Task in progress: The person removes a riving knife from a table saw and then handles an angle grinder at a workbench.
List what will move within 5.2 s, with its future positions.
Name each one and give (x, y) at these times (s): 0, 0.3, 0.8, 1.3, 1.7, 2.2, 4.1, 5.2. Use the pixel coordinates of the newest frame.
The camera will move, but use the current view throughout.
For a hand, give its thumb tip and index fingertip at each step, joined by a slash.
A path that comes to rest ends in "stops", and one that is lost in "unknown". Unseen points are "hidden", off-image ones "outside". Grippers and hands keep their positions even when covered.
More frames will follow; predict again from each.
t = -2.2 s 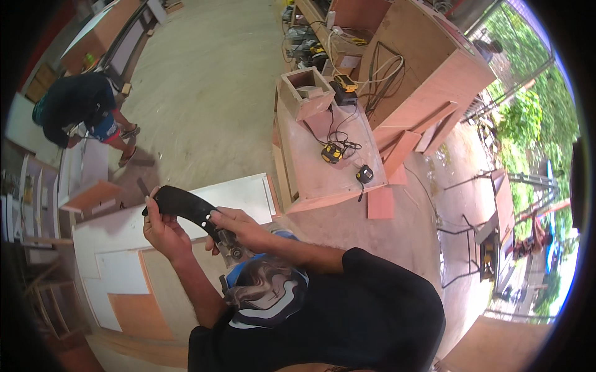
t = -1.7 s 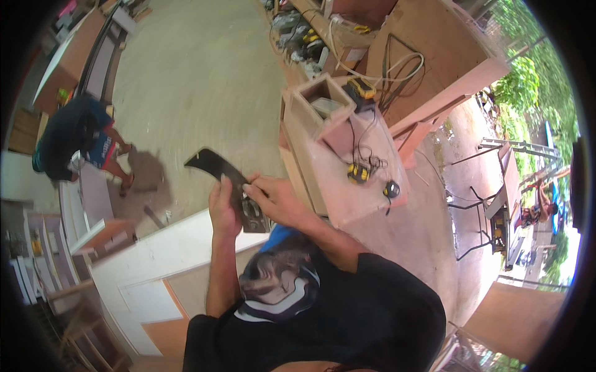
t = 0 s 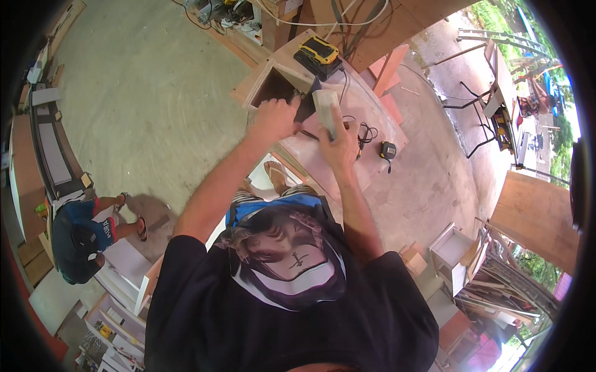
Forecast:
curved black metal riving knife: (305, 106) (303, 113) (303, 121) (302, 122) (305, 120) (304, 120) (311, 94) (315, 101)
pale rectangular sharpening stone: (327, 112) (321, 116) (321, 93) (321, 93) (321, 81) (320, 86) hidden hidden
left hand: (301, 130)/(296, 97) (299, 137)/(295, 105) (298, 139)/(295, 112) (296, 139)/(294, 114) (298, 141)/(295, 115) (297, 140)/(295, 117) (303, 146)/(274, 92) (301, 169)/(271, 107)
right hand: (322, 129)/(335, 106) (316, 135)/(326, 112) (314, 112)/(323, 90) (312, 116)/(322, 91) (316, 104)/(322, 81) (315, 108)/(318, 86) (317, 139)/(329, 117) (315, 146)/(327, 121)

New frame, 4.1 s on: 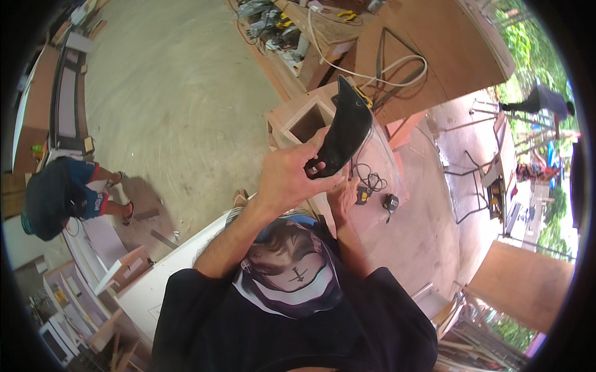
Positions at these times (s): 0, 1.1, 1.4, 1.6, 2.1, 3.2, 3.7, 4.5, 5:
curved black metal riving knife: (345, 138) (345, 144) (345, 144) (346, 145) (326, 150) (176, 74) (189, 18) outside outside
left hand: (341, 179)/(328, 128) (338, 197)/(325, 140) (339, 199)/(328, 148) (341, 200)/(329, 151) (326, 171)/(316, 168) (178, 76)/(179, 75) (185, 23)/(189, 22) outside outside
right hand: (332, 178)/(348, 162) (327, 184)/(343, 164) (328, 183)/(346, 164) (328, 184)/(346, 164) (333, 174)/(354, 159) (233, 57)/(238, 57) (192, 18)/(194, 23) outside outside

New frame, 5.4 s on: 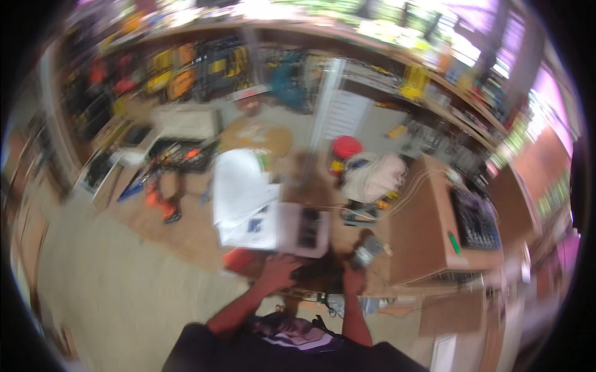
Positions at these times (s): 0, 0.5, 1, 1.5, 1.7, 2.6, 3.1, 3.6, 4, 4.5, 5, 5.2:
curved black metal riving knife: (319, 272) (302, 273) stops
left hand: (292, 284)/(297, 264) (273, 198)/(281, 188) (408, 265)/(422, 249) (419, 293)/(425, 279) (445, 278)/(453, 260) (444, 221)/(436, 204) (430, 192)/(428, 178) (432, 196)/(427, 183) stops
right hand: (340, 264)/(356, 269) (342, 262)/(351, 272) (338, 265)/(352, 268) (335, 274)/(352, 264) (344, 280)/(363, 267) (508, 156)/(508, 145) (491, 92)/(491, 85) (477, 63)/(483, 57) (477, 65)/(478, 55) (483, 63)/(482, 59) (479, 57)/(483, 53) (483, 55)/(487, 53)

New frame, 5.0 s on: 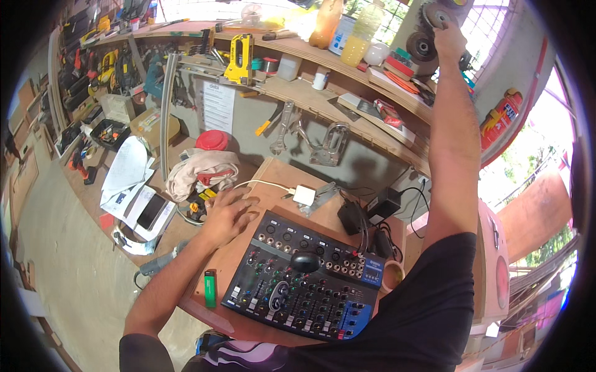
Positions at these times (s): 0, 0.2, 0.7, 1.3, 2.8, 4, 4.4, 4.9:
grey angle grinder: (160, 264) (160, 264) (160, 264) (160, 264) (156, 255) (160, 263) (177, 278) (165, 272)
round abrasive flap disc: (438, 18) (441, 12) outside (112, 232) (111, 221) stops
left hand: (254, 217)/(256, 202) (255, 218)/(257, 202) (259, 217)/(260, 201) (181, 221)/(188, 205) (160, 263)/(169, 241) (172, 270)/(177, 250) (183, 276)/(184, 252) (183, 271)/(187, 253)
right hand: (434, 24)/(444, 20) (437, 19)/(447, 17) (425, 2)/(421, 3) (148, 224)/(155, 225) (149, 268)/(165, 266) (170, 247)/(194, 252) (217, 258)/(219, 261) (178, 252)/(187, 248)

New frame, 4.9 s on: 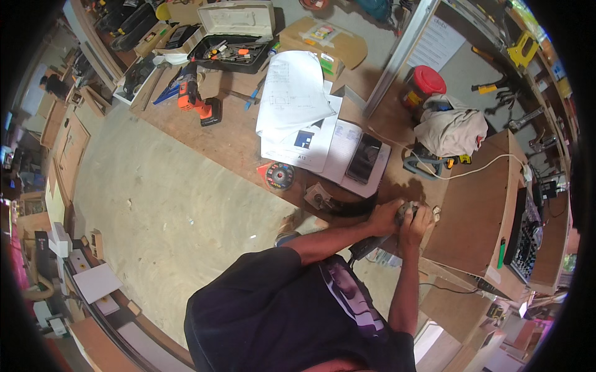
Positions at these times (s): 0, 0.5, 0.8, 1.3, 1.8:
right hand: (415, 211)/(421, 204) (428, 207)/(420, 217) (424, 205)/(418, 216) (430, 208)/(424, 213) (430, 209)/(426, 212)

